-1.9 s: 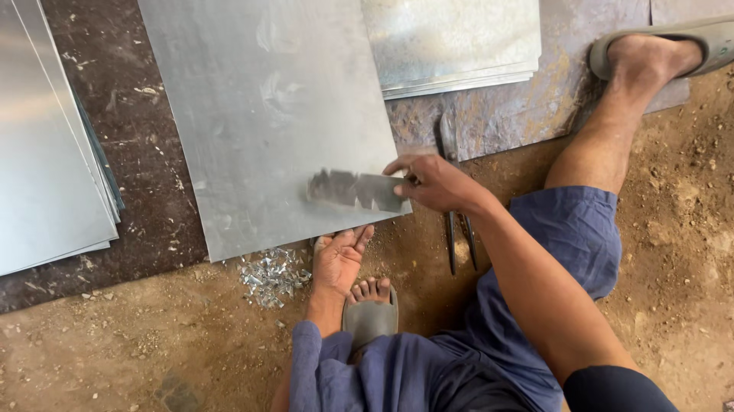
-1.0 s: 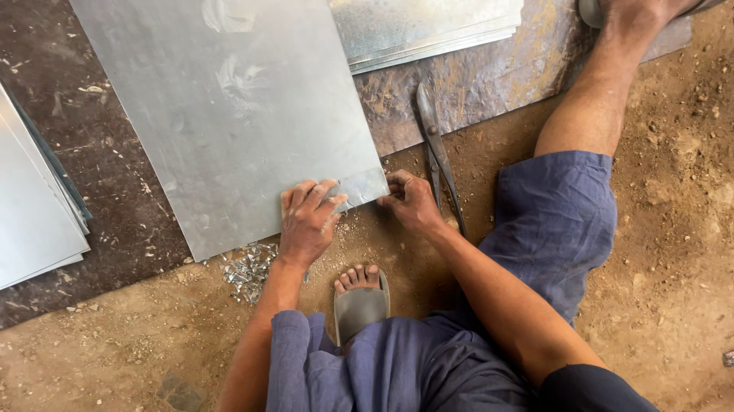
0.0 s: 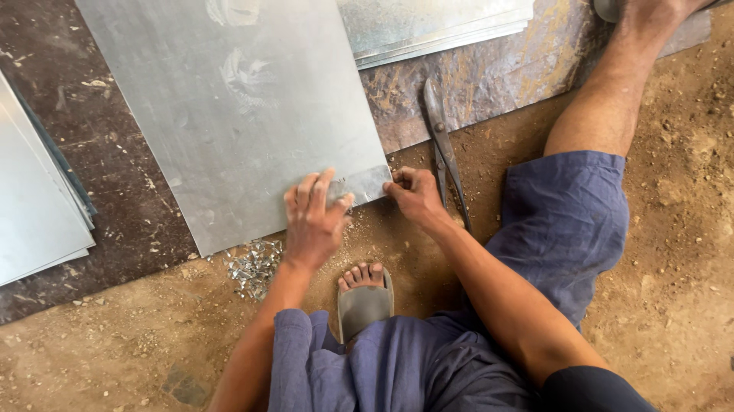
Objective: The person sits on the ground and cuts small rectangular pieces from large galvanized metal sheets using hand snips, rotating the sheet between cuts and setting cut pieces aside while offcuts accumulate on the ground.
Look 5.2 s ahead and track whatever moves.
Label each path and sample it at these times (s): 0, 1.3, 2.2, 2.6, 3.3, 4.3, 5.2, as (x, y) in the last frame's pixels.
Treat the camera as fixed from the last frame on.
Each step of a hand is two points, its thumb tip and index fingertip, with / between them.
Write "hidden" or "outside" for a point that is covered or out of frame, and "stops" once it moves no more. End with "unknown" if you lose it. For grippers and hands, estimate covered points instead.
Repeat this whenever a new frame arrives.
large galvanized metal sheet: (241, 97) (210, 76) (223, 84) (225, 83) (229, 80) (180, 71) (206, 58)
small notched metal template: (353, 188) (343, 189) (351, 169) (350, 168) (338, 158) (279, 158) (139, 155)
long metal hand snips: (443, 143) (438, 154) (420, 206) (418, 204) (419, 199) (434, 212) (320, 201)
left hand: (351, 213)/(353, 196) (362, 185)/(364, 179) (373, 159)/(377, 156) (374, 162)/(378, 159) (349, 154)/(374, 150) (324, 157)/(319, 147) (158, 158)/(163, 174)
right hand: (379, 180)/(382, 183) (437, 207)/(438, 207) (430, 264)/(430, 275) (428, 254)/(440, 272) (424, 240)/(428, 258) (440, 252)/(427, 249) (324, 215)/(350, 214)

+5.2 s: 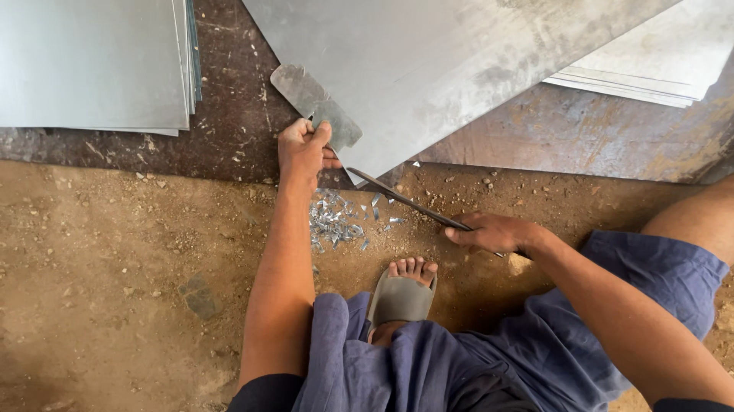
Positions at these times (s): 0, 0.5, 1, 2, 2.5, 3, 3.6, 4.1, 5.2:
large galvanized metal sheet: (430, 46) (406, 52) (386, 41) (426, 19) (452, 26) (459, 65) (477, 22) outside outside
small notched metal template: (315, 105) (280, 102) (241, 87) (306, 134) (415, 182) (414, 199) (382, 261) (370, 278) (349, 188)
long metal hand snips: (422, 209) (408, 208) (393, 200) (507, 206) (547, 188) stops
left hand: (329, 115)/(326, 132) (309, 115)/(305, 133) (288, 107)/(283, 127) (302, 121)/(297, 132) (402, 177)/(395, 182) (413, 192)/(408, 196) (380, 233)/(372, 246) (381, 118)/(379, 65) (373, 221)/(380, 217)
right hand: (444, 233)/(454, 238) (428, 233)/(438, 232) (417, 225)/(441, 229) (490, 256)/(489, 260) (477, 210)/(467, 215) (434, 238)/(429, 228) (459, 203)/(455, 199) (592, 213)/(596, 157) (448, 160)/(448, 154)

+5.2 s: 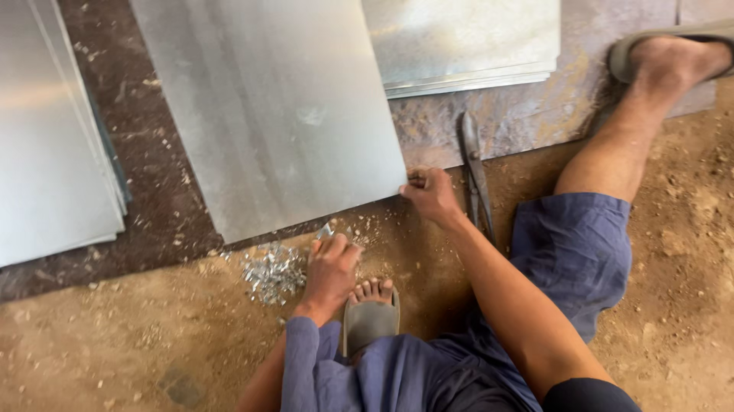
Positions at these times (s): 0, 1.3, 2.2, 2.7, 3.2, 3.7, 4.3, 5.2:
large galvanized metal sheet: (273, 92) (290, 98) (298, 112) (302, 110) (306, 110) (302, 116) (298, 120) (334, 116)
small notched metal template: (326, 232) (395, 188) (402, 193) (407, 194) (406, 195) (396, 205) stops
long metal hand snips: (476, 174) (476, 174) (476, 174) (476, 174) (476, 174) (476, 174) (476, 174) (484, 193)
left hand: (357, 253)/(361, 248) (385, 209)/(391, 197) (392, 211)/(399, 200) (394, 211)/(400, 202) (407, 219)/(404, 206) (406, 200)/(396, 187) (405, 198)/(402, 195) (395, 192)/(398, 189)
right hand: (400, 185)/(400, 180) (413, 196)/(411, 183) (417, 199)/(418, 185) (419, 200)/(418, 186) (418, 187)/(423, 190) (430, 198)/(436, 190) (429, 209)/(443, 211) (484, 250)/(480, 252)

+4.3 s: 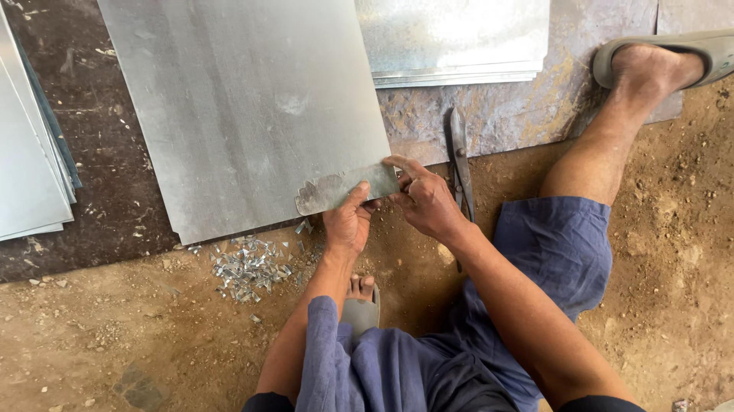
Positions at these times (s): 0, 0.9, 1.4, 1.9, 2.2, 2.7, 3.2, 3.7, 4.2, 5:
large galvanized metal sheet: (247, 92) (289, 90) (228, 71) (228, 80) (229, 78) (230, 82) (238, 84) (228, 72) (262, 62) (253, 80)
small notched metal template: (346, 190) (331, 189) (351, 192) (348, 194) (348, 192) (331, 181) (333, 178) (319, 177) (233, 174) (192, 160)
long metal hand snips: (460, 172) (464, 184) (424, 252) (415, 248) (413, 244) (412, 242) (413, 239) (423, 260) (403, 247) (297, 227)
left hand: (366, 184)/(364, 181) (355, 178)/(359, 174) (371, 186)/(375, 184) (369, 188)/(371, 184) (369, 185)/(371, 184) (339, 178)/(364, 176) (339, 176)/(368, 172) (336, 173)/(335, 165) (254, 172)/(236, 162) (209, 162)/(214, 175)
right hand: (391, 197)/(405, 199) (444, 241)/(441, 243) (417, 301)/(407, 304) (412, 293)/(412, 295) (411, 284)/(419, 303) (409, 271)/(416, 292) (407, 272)/(409, 275) (422, 299)/(406, 291) (426, 285)/(417, 274) (359, 234)/(378, 227)

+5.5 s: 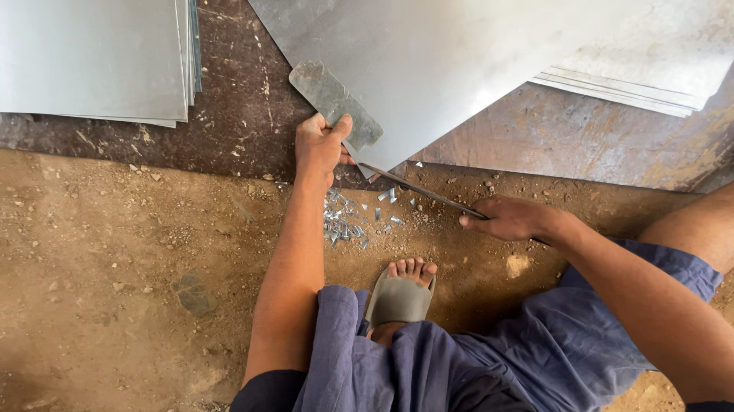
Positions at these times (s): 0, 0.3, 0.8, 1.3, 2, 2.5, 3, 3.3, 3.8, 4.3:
large galvanized metal sheet: (424, 46) (423, 42) (424, 35) (493, 57) (494, 76) (549, 53) (643, 29) outside (626, 17) (626, 17)
large galvanized metal sheet: (89, 55) (89, 55) (89, 55) (89, 55) (89, 55) (89, 55) (89, 55) (89, 55) (89, 55) outside
small notched metal template: (336, 105) (336, 106) (338, 108) (399, 158) (425, 166) (461, 185) (474, 183) (455, 198) (439, 186) (491, 199)
long metal hand snips: (438, 199) (441, 203) (497, 244) (627, 215) stops
left hand: (351, 113)/(349, 125) (351, 112)/(351, 122) (354, 109)/(348, 126) (416, 160)/(410, 167) (438, 176)/(432, 174) (471, 193)/(475, 202) (480, 189)/(485, 200) (459, 203)/(464, 211) (446, 190)/(453, 196) (205, 58)/(179, 48)
right hand: (458, 220)/(473, 216) (450, 225)/(462, 211) (489, 263)/(486, 245) (509, 231)/(494, 231) (439, 244)/(429, 244) (533, 211)/(525, 212) (549, 201)/(533, 208) (607, 113)/(609, 111) (560, 130)/(537, 155) (501, 221)/(499, 216)

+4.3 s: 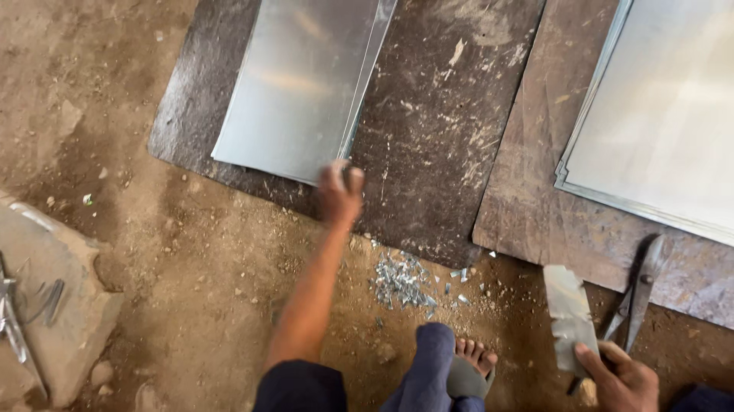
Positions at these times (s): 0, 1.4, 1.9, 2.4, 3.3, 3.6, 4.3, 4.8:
large galvanized metal sheet: (304, 74) (263, 61) (275, 13) (488, 110) (495, 137) (495, 138) (500, 142) (500, 143)
small notched metal template: (571, 320) hidden (590, 298) (583, 241) (504, 247) (498, 263) stops
left hand: (360, 159)/(346, 152) (274, 151)/(289, 156) (341, 136)/(339, 120) (452, 223)/(454, 215) (483, 279)/(487, 255) (474, 277)/(487, 264) stops

